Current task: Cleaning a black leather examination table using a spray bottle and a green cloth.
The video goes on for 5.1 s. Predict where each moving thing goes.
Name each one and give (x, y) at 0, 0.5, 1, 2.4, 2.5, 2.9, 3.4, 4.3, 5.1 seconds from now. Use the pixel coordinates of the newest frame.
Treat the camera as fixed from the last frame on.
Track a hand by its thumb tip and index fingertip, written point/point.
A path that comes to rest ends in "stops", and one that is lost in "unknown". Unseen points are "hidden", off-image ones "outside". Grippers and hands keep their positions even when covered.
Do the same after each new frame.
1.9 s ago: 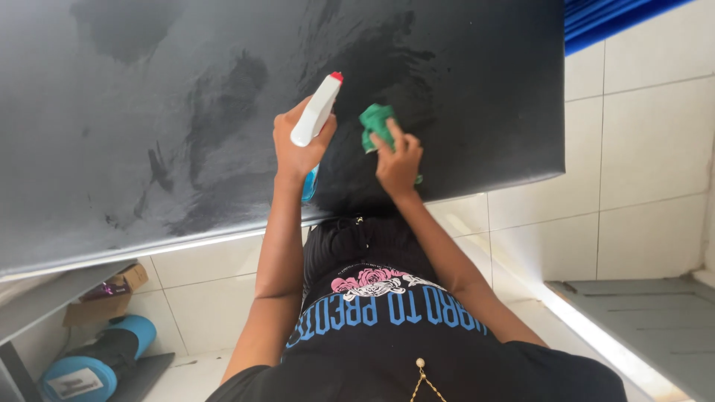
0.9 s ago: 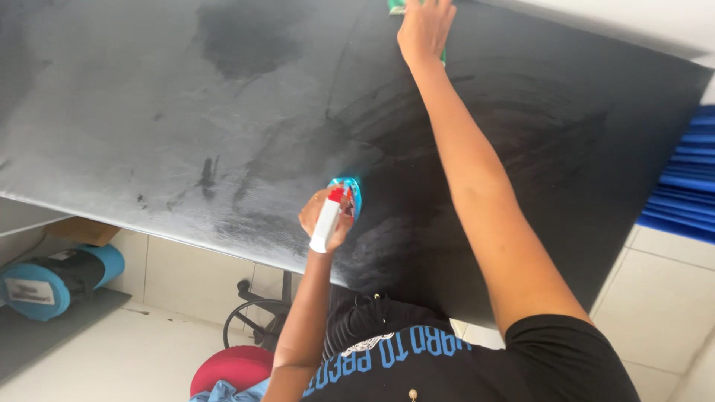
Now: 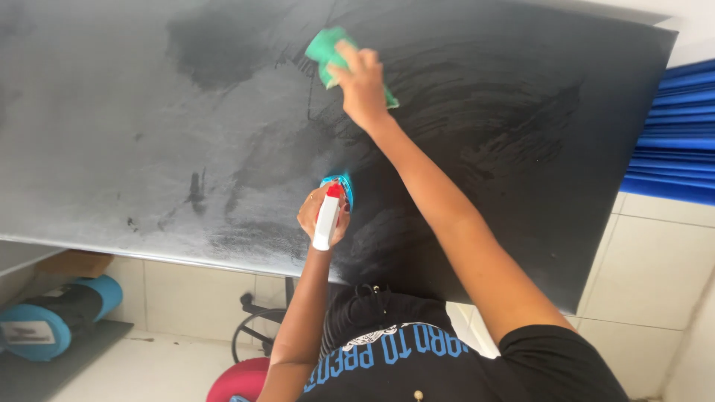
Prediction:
blue spray bottle with white and red trigger: (333, 203) (322, 218) (286, 232) (378, 229) (380, 230) (385, 227) (382, 235) (404, 300) (403, 273)
green cloth: (337, 60) (349, 115) (302, 51) (413, 183) (447, 193) (477, 170) (576, 222) (362, 237) (400, 263)
left hand: (343, 204)/(333, 185) (325, 224)/(316, 205) (299, 236)/(283, 223) (384, 223)/(381, 205) (386, 221)/(381, 203) (396, 217)/(393, 197) (391, 218)/(390, 203) (439, 312)/(461, 295) (415, 261)/(418, 249)
right hand: (346, 81)/(333, 69) (362, 132)/(350, 129) (306, 70)/(309, 42) (421, 194)/(429, 178) (447, 211)/(443, 200) (456, 192)/(471, 178) (559, 230)/(589, 229) (375, 267)/(376, 257) (398, 279)/(400, 265)

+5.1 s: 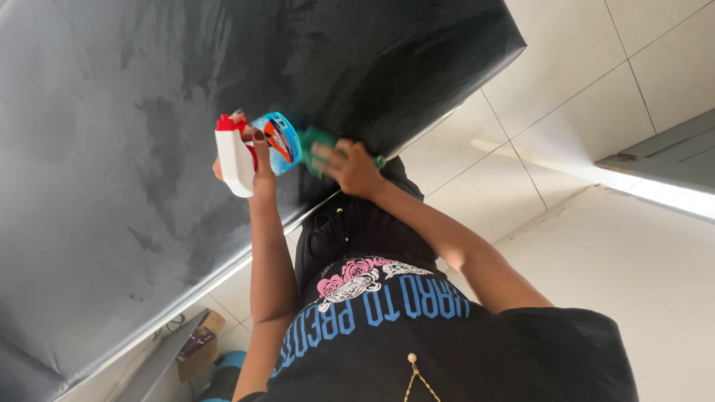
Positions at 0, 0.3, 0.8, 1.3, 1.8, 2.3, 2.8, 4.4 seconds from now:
blue spray bottle with white and red trigger: (259, 148) (254, 159) (257, 153) (248, 134) (261, 86) (257, 73) (256, 66) (275, 42)
green cloth: (322, 153) (479, 40) (437, 25) (337, 35) (333, 51) (306, 46) outside outside
left hand: (256, 129)/(245, 117) (250, 141)/(238, 127) (253, 135)/(240, 123) (246, 119)/(227, 105) (255, 70)/(243, 59) (255, 59)/(236, 45) (262, 57)/(242, 43) (279, 34)/(266, 27)
right hand: (336, 168)/(321, 155) (471, 61)/(477, 39) (441, 50)/(434, 36) (350, 47)/(346, 27) (355, 50)/(344, 60) (324, 47)/(312, 52) (216, 6)/(198, 1) outside

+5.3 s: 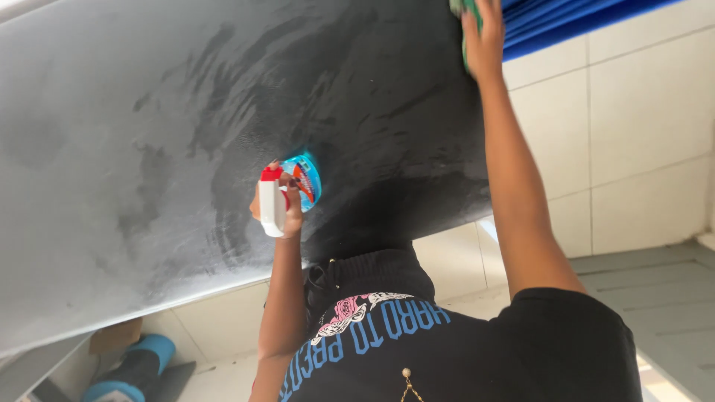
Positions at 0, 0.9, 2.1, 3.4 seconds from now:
blue spray bottle with white and red trigger: (290, 190) (289, 211) (225, 219) (229, 222)
green cloth: hidden (351, 187) outside (413, 1)
left hand: (291, 177)/(279, 167) (289, 191)/(269, 169) (233, 212)/(214, 208) (234, 215)/(222, 207)

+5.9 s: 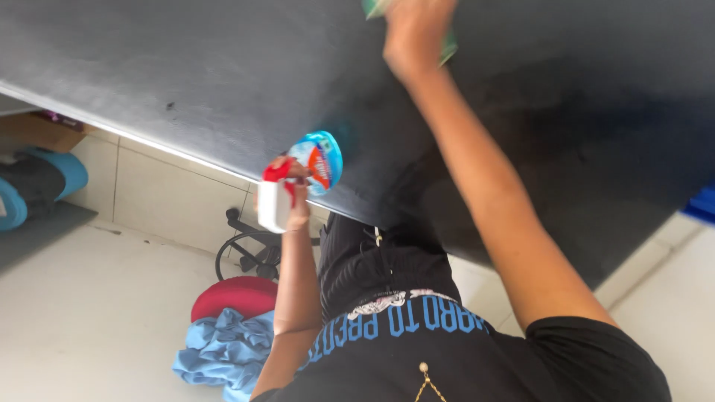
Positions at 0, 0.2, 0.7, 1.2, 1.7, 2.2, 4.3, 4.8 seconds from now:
blue spray bottle with white and red trigger: (304, 173) (270, 194) (322, 209) (375, 242) (438, 279) (452, 340) (358, 207) (358, 207)
green cloth: hidden (364, 175) (372, 192) (545, 235) (577, 275) (581, 283) (500, 282) (517, 304)
left hand: (301, 182)/(285, 164) (265, 206)/(252, 186) (314, 220)/(309, 204) (375, 249)/(374, 234) (445, 285)/(451, 274) (476, 359)/(482, 354) (335, 197)/(317, 192) (397, 245)/(396, 242)

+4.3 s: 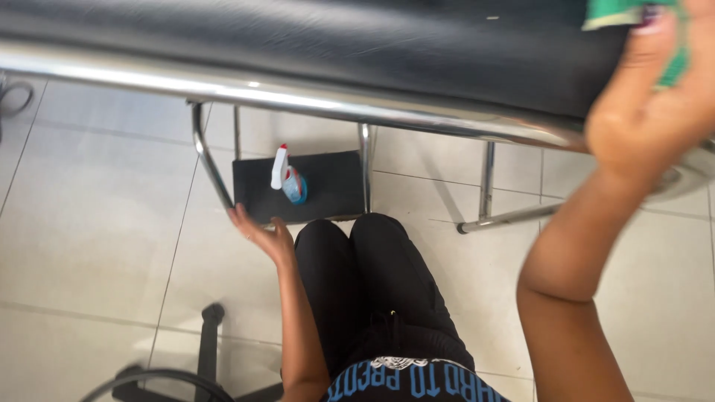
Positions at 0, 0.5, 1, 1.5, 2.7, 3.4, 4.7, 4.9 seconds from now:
green cloth: (637, 17) outside (633, 179) (531, 205) (512, 202) (570, 186) (482, 182) (469, 175)
left hand: (278, 212)/(242, 201) (348, 124)/(332, 83) (320, 126)/(297, 75) (457, 144)/(461, 108) (441, 134)/(468, 129) (461, 131)/(477, 101) (480, 130)/(431, 108) (571, 160)/(541, 113)
right hand: (657, 30)/(665, 2) (661, 187)/(682, 166) (575, 174)/(631, 174) (528, 200)/(561, 198) (511, 214)/(510, 202) (618, 177)/(609, 167) (486, 177)/(475, 175) (497, 163)/(483, 161)

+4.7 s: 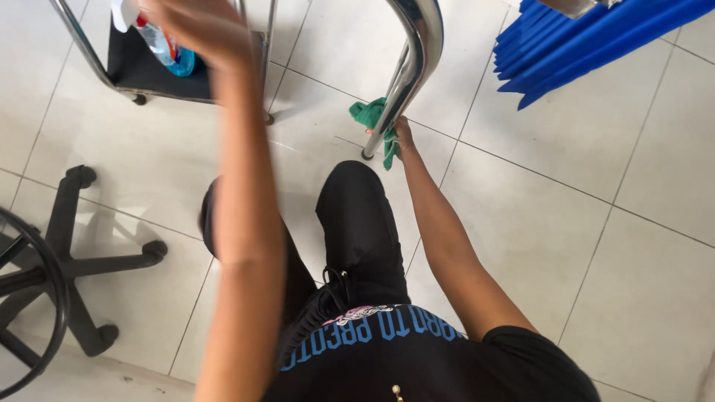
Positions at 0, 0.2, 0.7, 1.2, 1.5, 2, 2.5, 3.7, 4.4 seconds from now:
green cloth: (378, 123) (365, 111) (369, 155) (369, 150) (370, 141) (427, 103) (409, 50) (375, 164) (397, 161)
left hand: (279, 17)/outside (392, 88)/(376, 20) (382, 84)/(406, 74) (398, 93)/(394, 93) (404, 89)/(383, 88) (412, 111)/(395, 28) (405, 111)/(418, 112) (432, 103)/(424, 85) (462, 99)/(452, 86)
right hand: (381, 117)/(374, 113) (395, 104)/(385, 99) (379, 136)/(373, 137) (381, 145)/(379, 137) (390, 133)/(387, 121) (432, 108)/(443, 76) (402, 68)/(387, 65) (385, 147)/(385, 141) (421, 120)/(419, 121)

